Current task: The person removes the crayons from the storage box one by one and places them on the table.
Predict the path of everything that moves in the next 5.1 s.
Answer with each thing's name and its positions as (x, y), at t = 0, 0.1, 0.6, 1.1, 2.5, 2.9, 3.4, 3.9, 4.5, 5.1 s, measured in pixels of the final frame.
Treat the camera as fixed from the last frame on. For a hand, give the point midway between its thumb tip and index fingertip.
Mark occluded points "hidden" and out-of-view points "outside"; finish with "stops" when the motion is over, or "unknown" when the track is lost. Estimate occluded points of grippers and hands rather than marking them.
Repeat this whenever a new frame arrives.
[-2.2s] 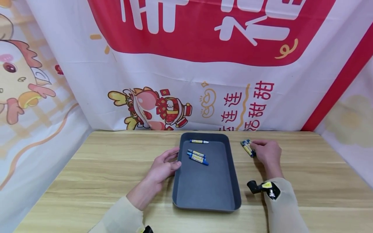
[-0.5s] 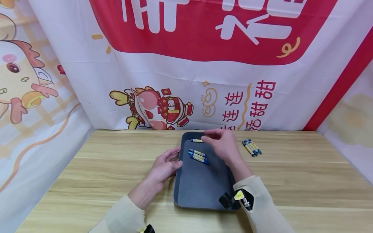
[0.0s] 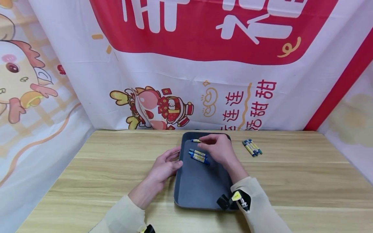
gray-green crayon with yellow wrapper: (198, 153) (198, 153) (198, 153) (199, 152) (199, 152) (198, 149) (201, 143) (222, 133) (252, 134) (257, 141)
right hand: (196, 142) (196, 144) (195, 149) (197, 152) (197, 151) (197, 149) (200, 144) (221, 133) (249, 132) (255, 139)

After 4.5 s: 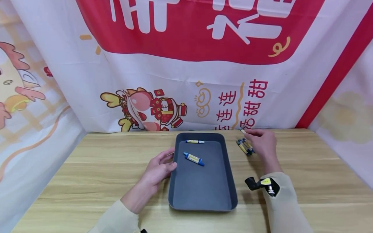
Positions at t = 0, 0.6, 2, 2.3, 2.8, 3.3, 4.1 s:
gray-green crayon with yellow wrapper: (245, 133) (250, 141) hidden hidden (250, 144) stops
right hand: (242, 132) (248, 138) (236, 129) (222, 128) (197, 134) (190, 143) (189, 154)

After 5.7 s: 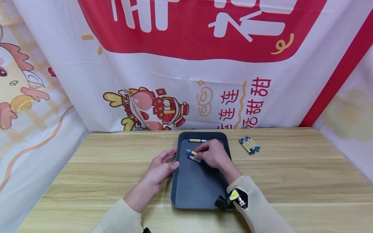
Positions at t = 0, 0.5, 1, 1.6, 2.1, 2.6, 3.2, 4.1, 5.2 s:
light blue crayon with yellow wrapper: (195, 154) (195, 150) (205, 141) (228, 131) (246, 131) (256, 134) (255, 140) stops
right hand: (192, 153) (193, 149) (204, 140) (226, 132) (243, 130) (253, 134) (253, 138) (252, 139) (253, 136)

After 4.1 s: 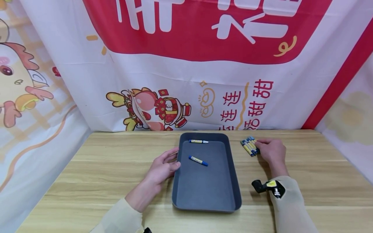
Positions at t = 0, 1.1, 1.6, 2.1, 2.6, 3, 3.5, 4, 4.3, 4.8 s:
right hand: (254, 141) (254, 137) (239, 125) (206, 129) (193, 142) (194, 149) (194, 155) (194, 160) (194, 160) (195, 154)

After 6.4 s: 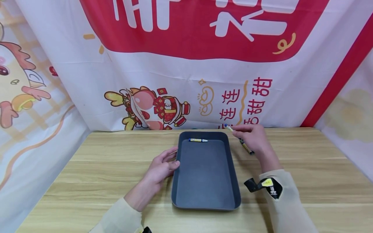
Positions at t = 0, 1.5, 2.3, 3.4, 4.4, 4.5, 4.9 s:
dark blue crayon with yellow wrapper: (233, 131) (260, 136) (259, 140) hidden (259, 142) stops
right hand: (229, 129) (257, 135) (257, 137) (245, 126) (214, 128) (209, 128) (200, 131)

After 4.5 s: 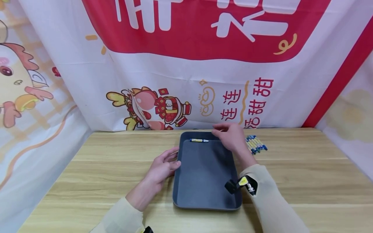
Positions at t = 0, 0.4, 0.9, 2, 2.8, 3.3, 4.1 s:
white-tipped crayon with yellow wrapper: (199, 140) (199, 140) (199, 140) (198, 143) (198, 135) (205, 131) (233, 125)
right hand: (210, 128) (201, 131) (200, 137) (197, 143) (197, 136) (204, 132) (232, 126)

